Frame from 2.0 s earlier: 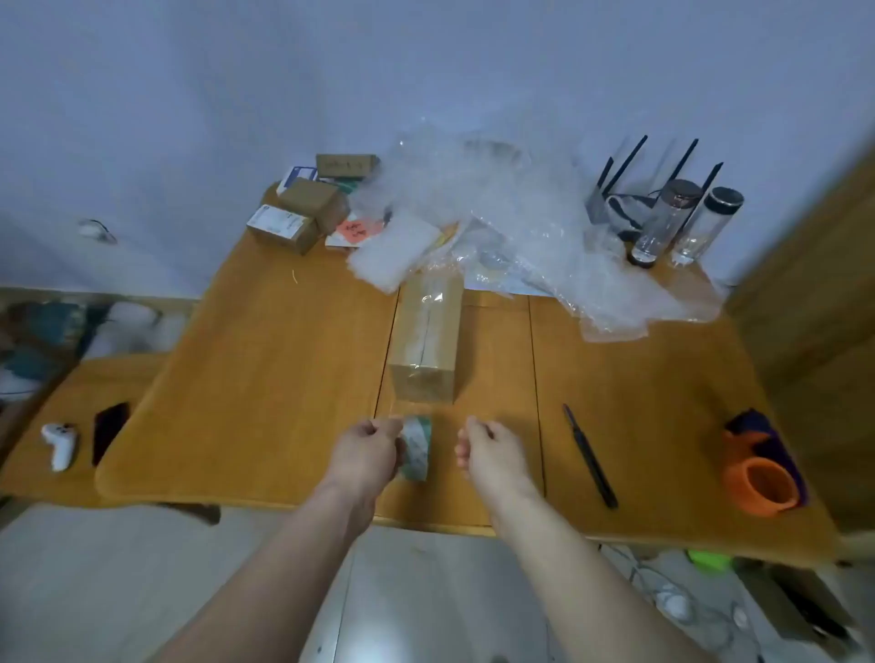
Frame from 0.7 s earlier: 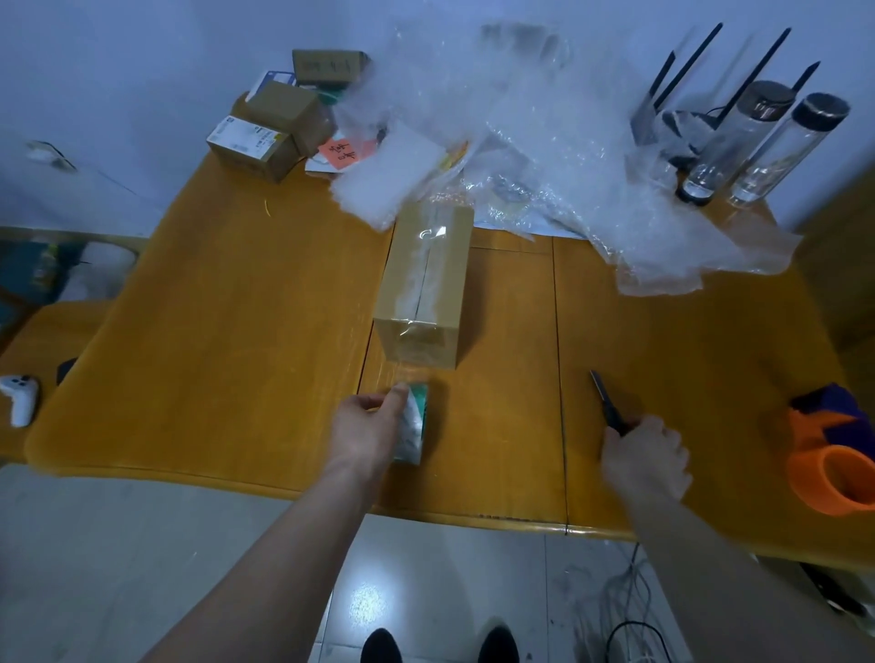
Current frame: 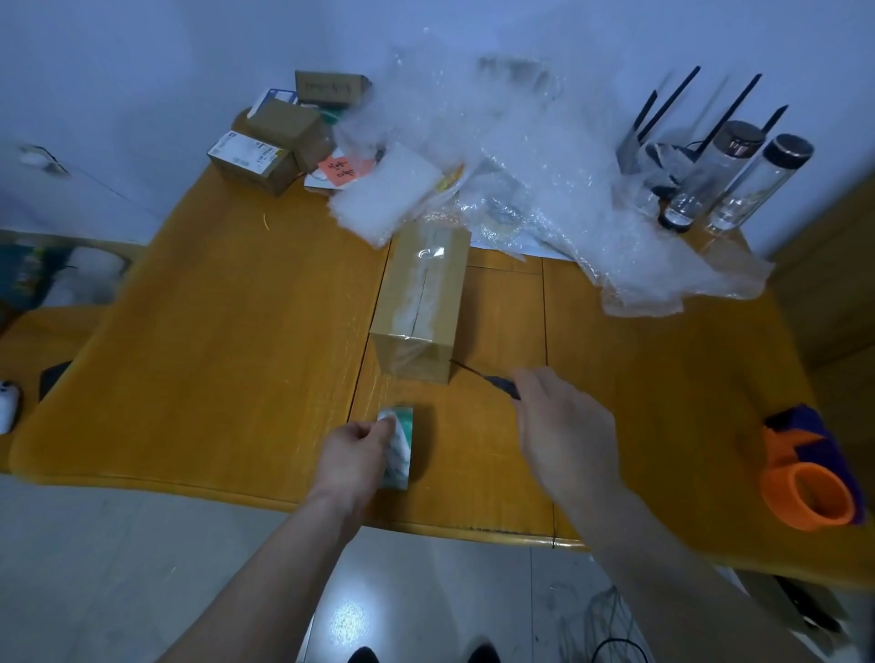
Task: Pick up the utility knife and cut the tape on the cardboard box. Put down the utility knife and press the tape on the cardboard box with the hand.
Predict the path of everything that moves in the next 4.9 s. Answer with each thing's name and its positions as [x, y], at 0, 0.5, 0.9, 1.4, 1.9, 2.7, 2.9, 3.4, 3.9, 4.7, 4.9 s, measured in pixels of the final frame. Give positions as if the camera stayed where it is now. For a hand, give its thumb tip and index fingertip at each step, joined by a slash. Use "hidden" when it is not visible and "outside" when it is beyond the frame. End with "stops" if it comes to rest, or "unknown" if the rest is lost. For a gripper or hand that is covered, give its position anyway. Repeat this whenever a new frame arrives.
black utility knife: [514, 390] [449, 384] [430, 359] [440, 369] [433, 375] [449, 380] [498, 396] [617, 464] [630, 476] [605, 429] [605, 429]
roll of transparent tape with green core: [398, 446] [399, 446] [405, 456] [406, 460] [406, 460] [406, 469] [404, 470] [402, 482] [397, 486] [394, 503] [394, 503]
left hand: [387, 412]/[389, 428] [387, 413]/[390, 426] [402, 402]/[381, 397] [406, 408]/[415, 412] [407, 405]/[416, 410] [407, 411]/[415, 418] [407, 412]/[414, 419] [403, 424]/[412, 432] [396, 427]/[406, 435] [395, 445]/[404, 451] [397, 445]/[406, 451]
right hand: [527, 406]/[518, 394] [455, 390]/[449, 376] [434, 353]/[445, 356] [449, 360]/[432, 320] [462, 368]/[449, 350] [478, 365]/[464, 356] [503, 389]/[514, 399] [618, 450]/[621, 459] [636, 460]/[649, 474] [406, 340]/[412, 300] [405, 347]/[414, 303]

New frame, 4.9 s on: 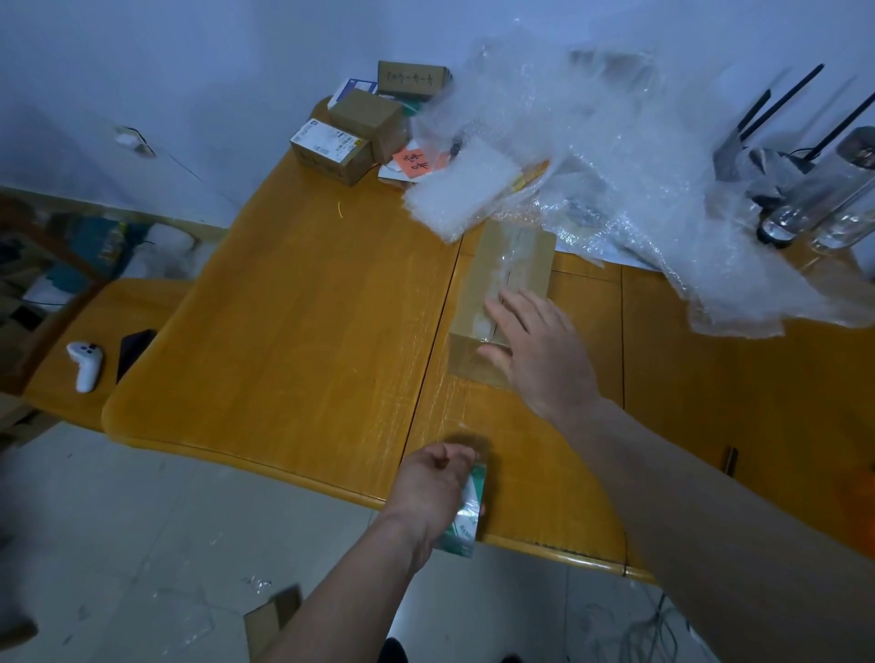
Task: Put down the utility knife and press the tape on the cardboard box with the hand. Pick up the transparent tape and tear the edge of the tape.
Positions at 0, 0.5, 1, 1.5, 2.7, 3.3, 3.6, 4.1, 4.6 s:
roll of transparent tape with green core: [465, 509] [465, 509] [466, 509] [467, 509] [465, 507] [465, 504] [488, 480] outside hidden
left hand: [470, 449]/[479, 456] [472, 449]/[477, 460] [472, 448]/[478, 458] [472, 448]/[479, 457] [469, 449]/[478, 457] [467, 443]/[477, 454] [484, 415]/[501, 432] outside unknown
right hand: [485, 348]/[496, 303] [477, 367]/[497, 301] [474, 351]/[498, 305] [485, 352]/[495, 301] [477, 360]/[499, 304] [482, 363]/[498, 293] [544, 353]/[542, 316] unknown

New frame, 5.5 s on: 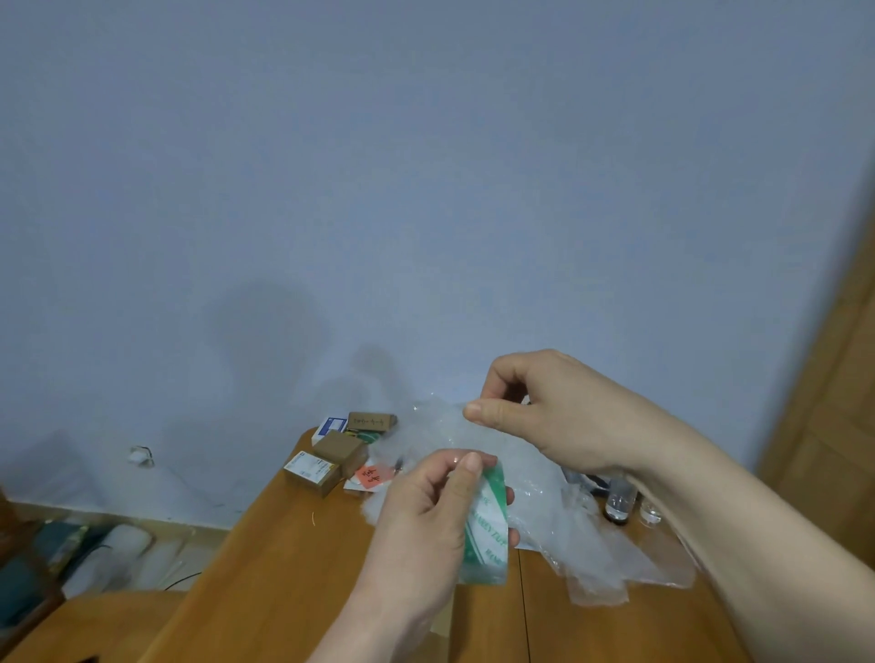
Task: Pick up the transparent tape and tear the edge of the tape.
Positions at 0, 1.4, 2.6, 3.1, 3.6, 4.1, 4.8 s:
roll of transparent tape with green core: [484, 522] [473, 538] [448, 496] [447, 498] [453, 500] [458, 488] [472, 492]
left hand: [477, 456]/[501, 467] [466, 475]/[492, 474] [441, 463]/[463, 465] [445, 459]/[464, 458] [437, 429]/[469, 450] [440, 425]/[470, 438] [456, 432]/[483, 443]
right hand: [464, 401]/[494, 418] [450, 416]/[470, 437] [430, 461]/[464, 444] [433, 479]/[489, 418] [446, 434]/[442, 412] [464, 420]/[443, 412] [469, 415]/[454, 399]

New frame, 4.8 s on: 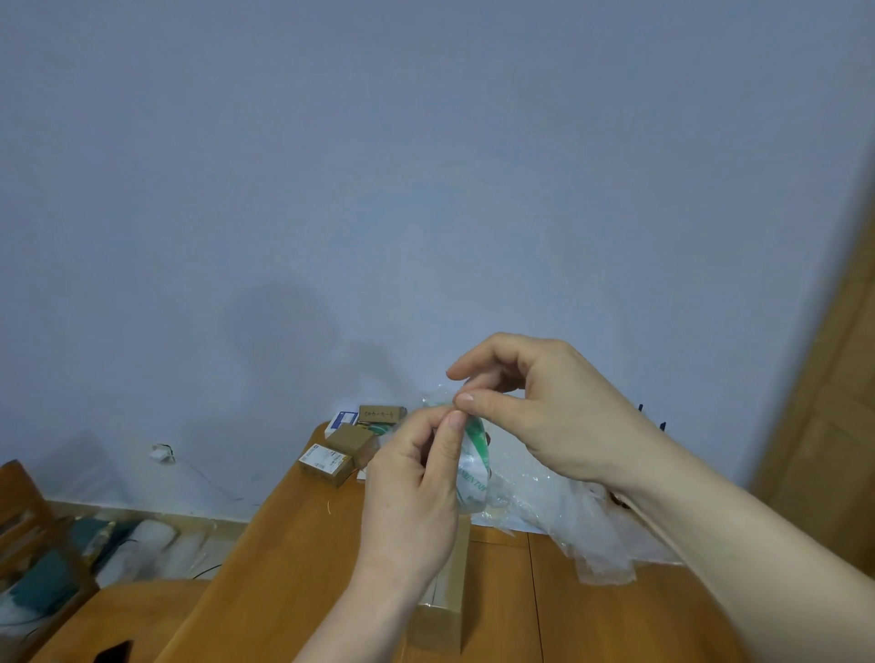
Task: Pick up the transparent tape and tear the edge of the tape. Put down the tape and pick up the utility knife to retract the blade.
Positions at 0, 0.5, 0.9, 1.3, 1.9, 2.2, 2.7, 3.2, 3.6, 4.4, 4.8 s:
roll of transparent tape with green core: [469, 462] [477, 473] [498, 484] [524, 491] [660, 539] [707, 656] outside outside outside outside outside
left hand: [453, 409]/[480, 420] [467, 426]/[492, 425] [487, 442]/[507, 428] [511, 458]/[468, 398] [660, 554]/[617, 484] [704, 657]/[655, 595] outside outside outside outside outside
right hand: [465, 393]/[450, 378] [475, 398]/[469, 379] [494, 401]/[499, 388] [596, 427]/[588, 429] [683, 553]/[667, 542] outside/[710, 654] outside outside outside outside outside

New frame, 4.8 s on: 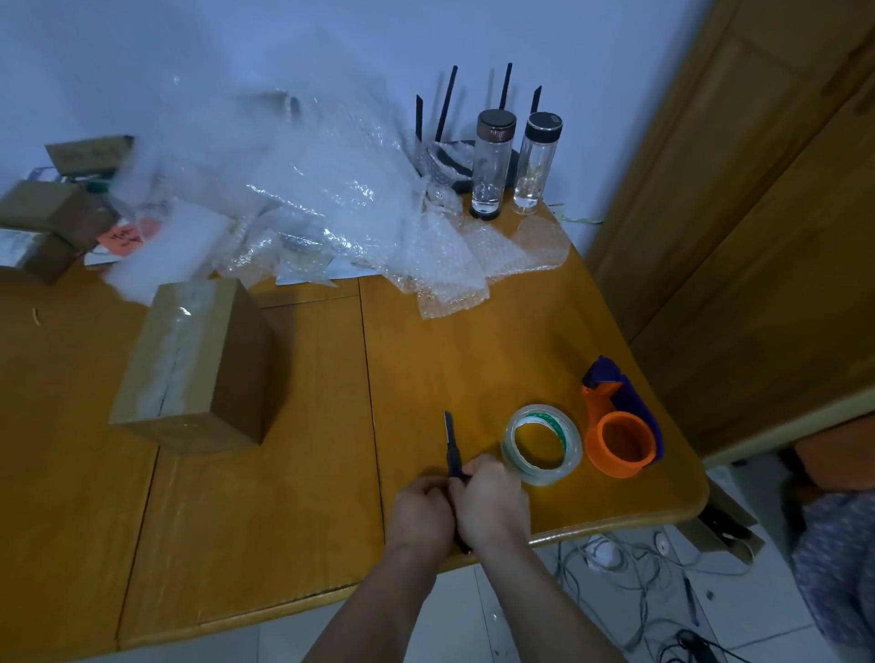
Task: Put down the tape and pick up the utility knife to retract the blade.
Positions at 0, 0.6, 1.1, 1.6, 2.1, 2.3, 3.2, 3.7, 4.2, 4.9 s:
black utility knife: [455, 473] [419, 388] outside [145, 6] [174, 109] [193, 128] [413, 433] [436, 472] [431, 463] [432, 463]
left hand: [432, 493]/[456, 483] [415, 448]/[433, 433] [266, 195]/[321, 145] [149, 198]/[162, 101] [158, 238]/[171, 159] [180, 252]/[187, 198] [419, 495]/[413, 469] [427, 510]/[428, 496] [420, 493]/[426, 486] [422, 493]/[422, 483]
right hand: [457, 472]/[465, 467] [417, 391]/[413, 383] outside outside [171, 218]/[135, 47] [186, 238]/[148, 70] [390, 447]/[408, 431] [428, 485]/[438, 475] [428, 468]/[439, 456] [424, 470]/[438, 454]

